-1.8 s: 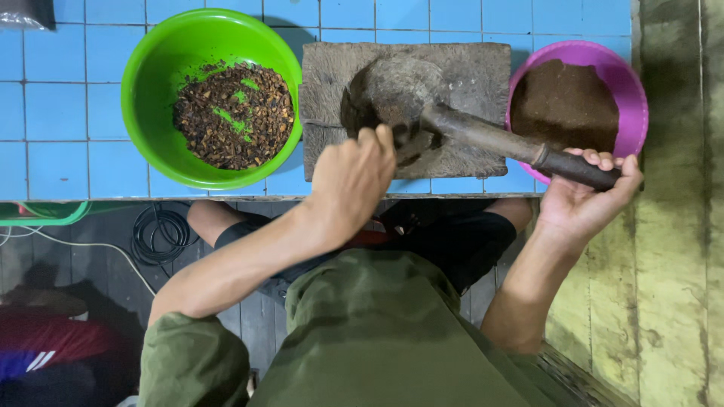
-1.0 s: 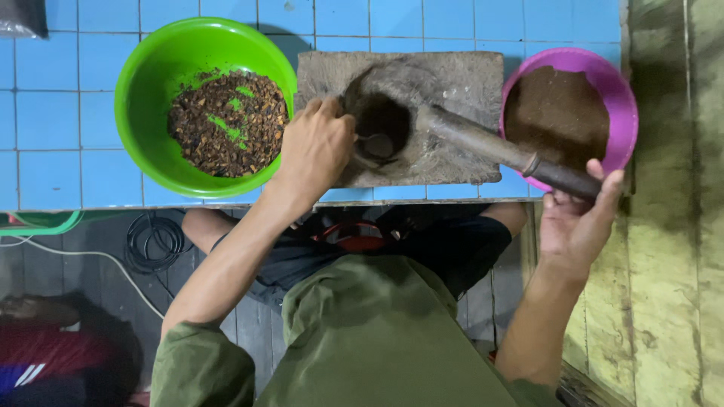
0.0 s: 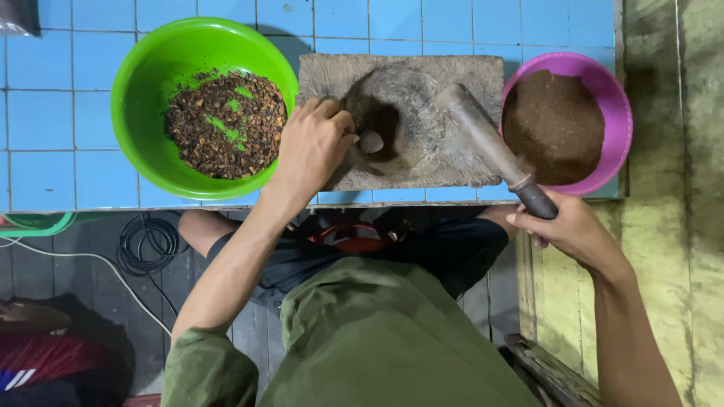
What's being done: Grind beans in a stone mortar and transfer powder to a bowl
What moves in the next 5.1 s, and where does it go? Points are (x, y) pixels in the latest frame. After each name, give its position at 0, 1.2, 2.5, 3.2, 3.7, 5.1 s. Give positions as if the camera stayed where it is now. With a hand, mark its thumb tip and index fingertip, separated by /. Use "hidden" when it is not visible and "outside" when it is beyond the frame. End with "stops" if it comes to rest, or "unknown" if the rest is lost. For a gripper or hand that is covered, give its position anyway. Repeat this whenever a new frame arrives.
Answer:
rectangular stone mortar: (400, 121) (400, 121) (400, 121) (400, 121) (395, 122) (404, 106)
long pestle with dark handle: (498, 153) (499, 165) hidden (481, 191) stops
metal spoon: (359, 139) (356, 135) (356, 135) (356, 135) (356, 135) (386, 91)
left hand: (355, 140)/(345, 131) (335, 167)/(334, 143) (328, 166)/(334, 153) (330, 166)/(312, 148) (343, 191)/(295, 154) (332, 110)/(300, 82)
right hand: (511, 219)/(520, 218) (473, 205)/(477, 210) (464, 184)/(483, 181) (465, 180)/(473, 185) (511, 78)/(522, 58) (501, 107)/(510, 99)

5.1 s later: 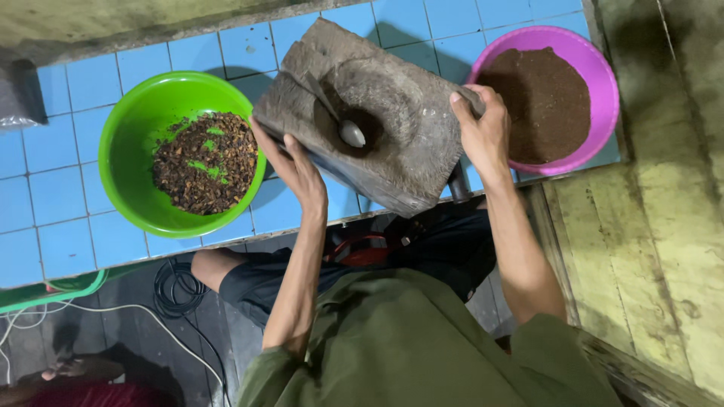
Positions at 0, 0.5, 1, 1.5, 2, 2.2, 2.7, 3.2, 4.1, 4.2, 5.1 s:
rectangular stone mortar: (364, 116) (398, 116) (413, 112) (417, 107) (419, 108) (419, 109) (429, 108) stops
metal spoon: (330, 109) (387, 95) (440, 68) (444, 68) (439, 68) (461, 73) (464, 81) (463, 93) (466, 95) (467, 106) (497, 121)
left hand: (284, 137)/(249, 118) (348, 59)/(311, 25) (404, 49)/(382, 0) (448, 128)/(389, 69) (441, 131)/(392, 79) (438, 132)/(391, 79) (438, 129)/(399, 78) (438, 135)/(398, 77) (441, 130)/(401, 79) stops
right hand: (453, 99)/(463, 89) (475, 143)/(487, 136) (477, 163)/(491, 163) (474, 167)/(495, 160) (436, 66)/(456, 49) (440, 78)/(461, 73) (474, 87)/(463, 80) (467, 102)/(460, 95) (483, 106)/(479, 96) (477, 113)/(472, 107) (539, 122)/(527, 125)

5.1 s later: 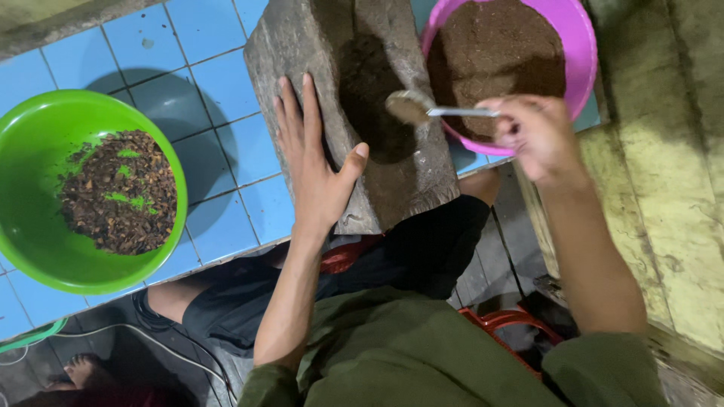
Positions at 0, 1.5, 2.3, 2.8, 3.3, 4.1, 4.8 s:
metal spoon: (447, 111) (414, 142) (574, 48) (412, 111) (400, 103) (402, 93) (416, 130)
right hand: (498, 103)/(484, 108) (429, 135)/(416, 135) (602, 70)/(598, 59) (411, 117)/(404, 111) (413, 108)/(406, 100) (416, 99)/(408, 88) (453, 116)/(440, 105)

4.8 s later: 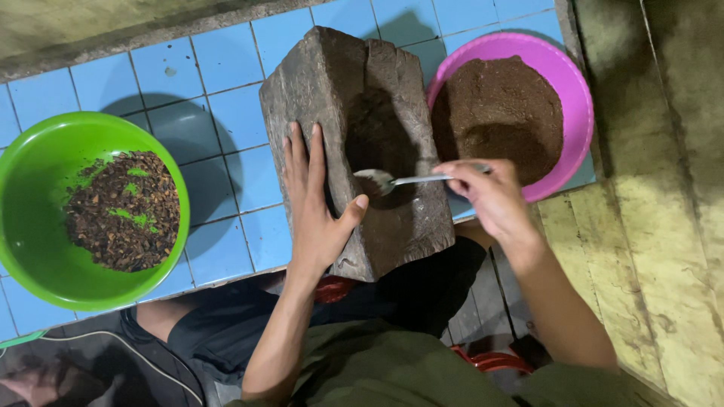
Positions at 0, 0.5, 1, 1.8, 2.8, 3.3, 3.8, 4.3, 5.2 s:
rectangular stone mortar: (358, 151) (356, 149) (358, 152) (356, 149) (353, 154) (339, 154) (339, 157) (346, 153) (351, 157)
metal spoon: (416, 179) (591, 120) (407, 149) (492, 134) (403, 172) (382, 170) (378, 153) (365, 170) (404, 148)
left hand: (372, 200)/(317, 126) (366, 195)/(316, 129) (370, 200)/(316, 126) (369, 194)/(317, 128) (359, 204)/(303, 123) (313, 207)/(276, 133) (324, 207)/(287, 132) (323, 207)/(288, 130) (348, 207)/(307, 131)
right hand: (452, 170)/(440, 157) (594, 122)/(598, 112) (418, 160)/(413, 150) (544, 150)/(532, 150) (410, 175)/(405, 170) (398, 171)/(391, 167) (397, 165)/(389, 156) (355, 177)/(351, 166) (409, 153)/(403, 148)

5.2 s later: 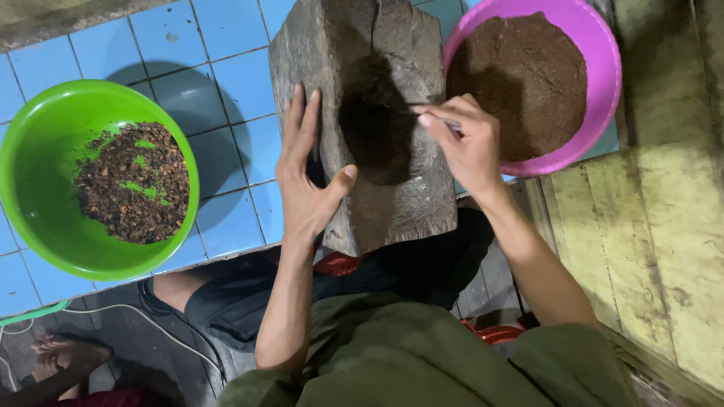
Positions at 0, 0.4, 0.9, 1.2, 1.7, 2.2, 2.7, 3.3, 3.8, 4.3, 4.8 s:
metal spoon: (416, 111) (414, 159) (521, 107) (600, 99) (411, 139) (404, 162) (583, 95) (405, 163) (429, 141) (575, 114) (412, 136)
left hand: (359, 171)/(316, 90) (366, 167)/(322, 92) (362, 163)/(324, 94) (350, 166)/(314, 95) (349, 169)/(306, 89) (350, 169)/(307, 89) (334, 166)/(304, 96) (369, 162)/(330, 94) stops
right hand: (422, 116)/(416, 111) (418, 163)/(410, 155) (566, 111)/(558, 117) (598, 100)/(604, 93) (419, 146)/(413, 144) (427, 157)/(420, 151) (610, 94)/(608, 101) (405, 163)/(404, 155) (475, 143)/(467, 140) (598, 130)/(591, 122) (412, 141)/(410, 128)

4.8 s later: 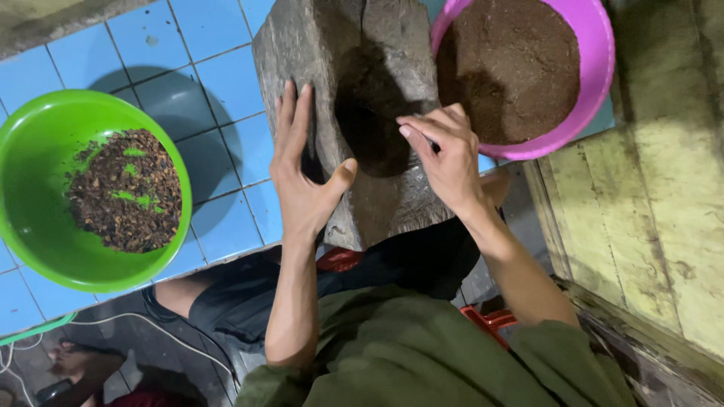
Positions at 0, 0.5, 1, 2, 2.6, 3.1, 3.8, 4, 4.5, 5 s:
rectangular stone mortar: (353, 111) (349, 113) (344, 113) (339, 113) (337, 115) (334, 117) (330, 111) (330, 113) (333, 113) (339, 115)
metal spoon: (402, 124) (406, 124) (401, 123) (389, 121) (399, 148) (568, 84) (375, 168) (385, 113) (395, 131) (450, 110)
left hand: (355, 157)/(309, 89) (346, 159)/(302, 89) (337, 165)/(288, 88) (324, 166)/(278, 89) (323, 159)/(283, 92) (304, 166)/(270, 96) (315, 166)/(270, 91) (309, 166)/(265, 94) (322, 164)/(275, 90) (319, 165)/(272, 91)
right hand: (402, 129)/(399, 117) (414, 128)/(416, 114) (362, 161)/(362, 148) (399, 128)/(390, 120) (450, 153)/(443, 146) (573, 103)/(580, 90) (368, 165)/(360, 159) (397, 131)/(385, 120) (392, 143)/(383, 133) (516, 125)/(505, 123)

